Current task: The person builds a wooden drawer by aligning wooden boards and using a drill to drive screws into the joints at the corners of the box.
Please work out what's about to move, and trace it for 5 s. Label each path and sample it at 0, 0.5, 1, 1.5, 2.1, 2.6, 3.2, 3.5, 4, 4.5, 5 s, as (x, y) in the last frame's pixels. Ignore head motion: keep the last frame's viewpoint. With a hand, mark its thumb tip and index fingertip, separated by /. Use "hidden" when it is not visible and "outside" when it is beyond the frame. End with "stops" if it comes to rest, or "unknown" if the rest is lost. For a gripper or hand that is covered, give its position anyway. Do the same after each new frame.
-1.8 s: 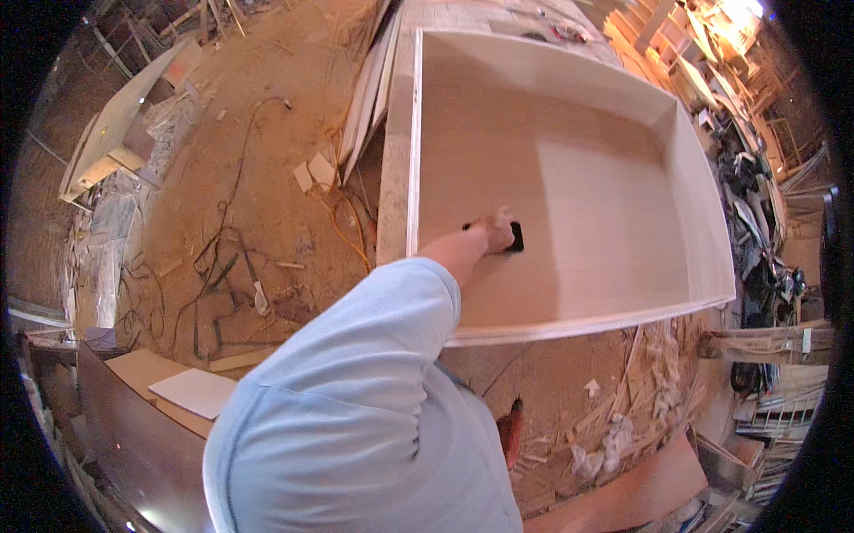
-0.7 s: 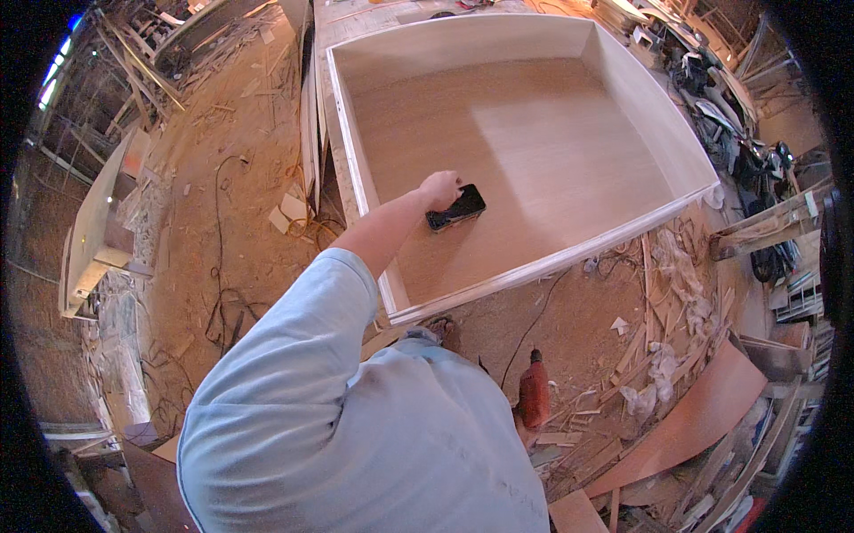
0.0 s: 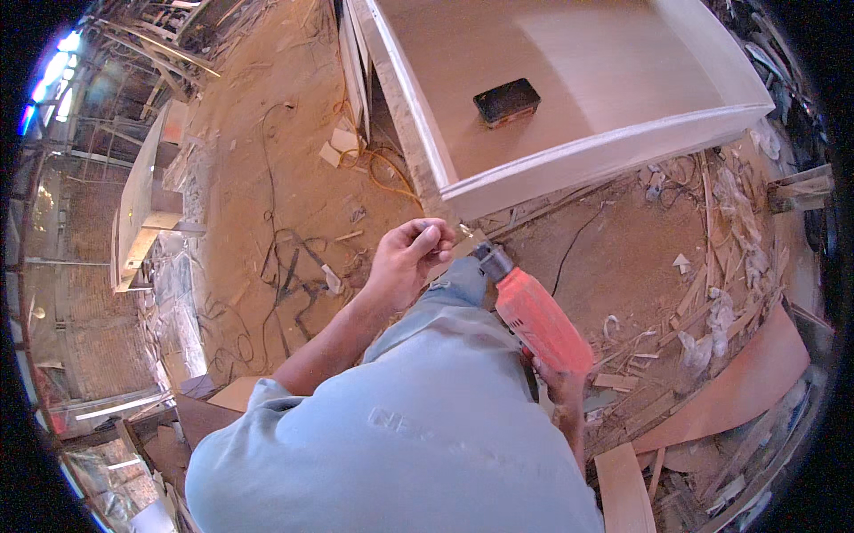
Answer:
orange electric drill: (536, 314) (502, 324) (498, 308) (505, 306) (504, 305) (499, 305) stops
small dark screw: (447, 236) (458, 243) (466, 219) (468, 216) (465, 216) (462, 214) stops
left hand: (433, 224)/(443, 226) (456, 227)/(459, 236) (464, 206)/(468, 213) (462, 204)/(470, 212) (459, 206)/(466, 214) (461, 210)/(461, 213) (449, 210)/(454, 205) (451, 212)/(458, 207) (450, 213)/(457, 209) (450, 213)/(457, 209) (449, 216)/(464, 207)
right hand: (534, 360)/(551, 333) (494, 366)/(520, 340) (479, 349)/(497, 332) (485, 350)/(507, 330) (486, 349)/(505, 331) (484, 350)/(504, 329) (481, 350)/(507, 328) (479, 350)/(503, 329) (481, 350)/(505, 329) (481, 348)/(507, 326) (482, 342)/(510, 322)

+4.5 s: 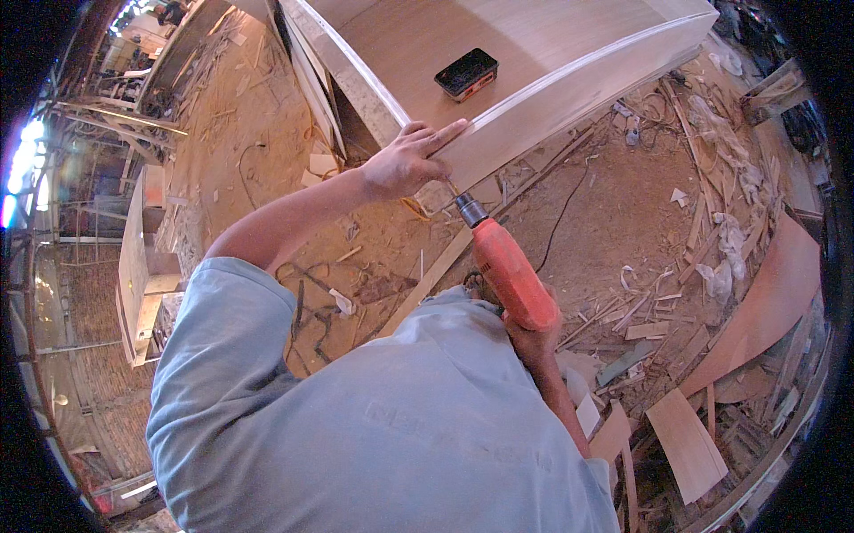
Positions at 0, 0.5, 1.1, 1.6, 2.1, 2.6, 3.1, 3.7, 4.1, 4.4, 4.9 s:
orange electric drill: (510, 269) (508, 268) (508, 271) (508, 268) (507, 265) (506, 261) (508, 255) (513, 252) (517, 255) (577, 272) (610, 224)
left hand: (438, 182)/(444, 176) (437, 184)/(450, 172) (424, 170)/(423, 136) (419, 166)/(421, 136) (419, 166)/(423, 137) (420, 167)/(425, 138) (426, 171)/(425, 136) (430, 170)/(428, 137) (431, 164)/(433, 137) (445, 101)/(439, 96) (453, 92)/(448, 92)
right hand: (505, 313)/(525, 282) (504, 305)/(527, 277) (507, 309)/(531, 275) (510, 303)/(532, 274) (511, 297)/(532, 269) (508, 293)/(529, 265) (514, 285)/(531, 259) (535, 275)/(547, 249) (545, 284)/(555, 252) (574, 303)/(591, 286) (612, 259)/(627, 245)

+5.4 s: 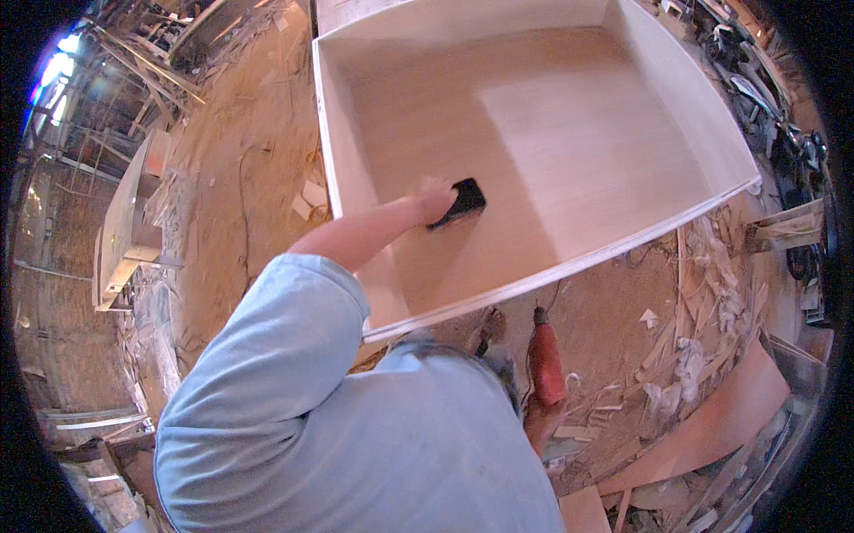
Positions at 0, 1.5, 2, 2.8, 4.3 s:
orange electric drill: (544, 361) (420, 409) (428, 399) stops
left hand: (448, 206)/(448, 201) (396, 338)/(399, 335) (401, 328)/(403, 327) (400, 327)/(397, 322) (401, 325)/(402, 307)
right hand: (535, 399)/(554, 389) (406, 438)/(421, 428) (407, 431)/(423, 418) (405, 432)/(420, 419) (402, 422)/(421, 412)

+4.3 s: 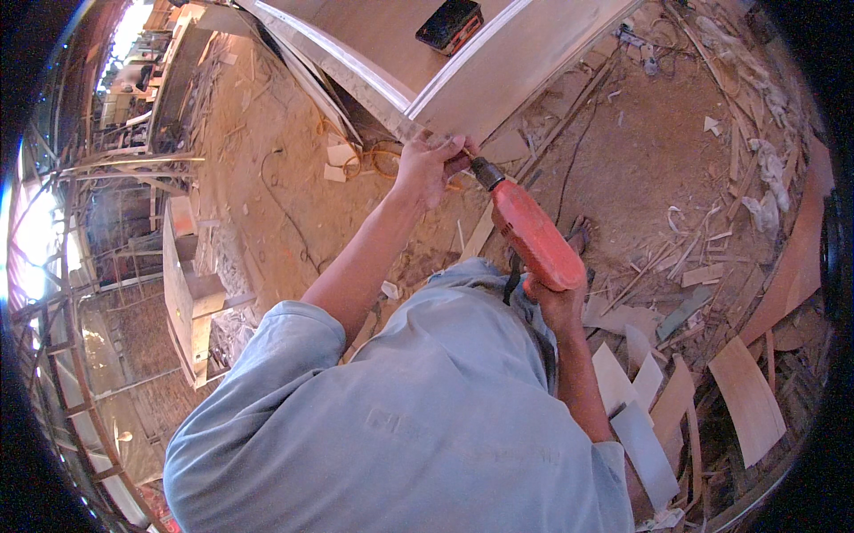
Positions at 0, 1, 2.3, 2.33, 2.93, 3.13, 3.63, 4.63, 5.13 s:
orange electric drill: (534, 232) (530, 228) (528, 227) (528, 227) (523, 223) (522, 221) (519, 217) (645, 185) (656, 151)
left hand: (460, 136)/(452, 122) (460, 132)/(458, 128) (418, 131)/(406, 96) (419, 130)/(407, 96) (421, 132)/(408, 97) (421, 132)/(408, 98) (418, 132)/(407, 98) (443, 25)/(443, 24) (460, 47)/(452, 47)
right hand: (525, 279)/(541, 257) (526, 272)/(547, 245) (526, 268)/(549, 238) (527, 268)/(550, 238) (525, 265)/(548, 230) (528, 262)/(547, 229) (531, 252)/(547, 226) (650, 226)/(664, 202) (668, 190)/(682, 165)

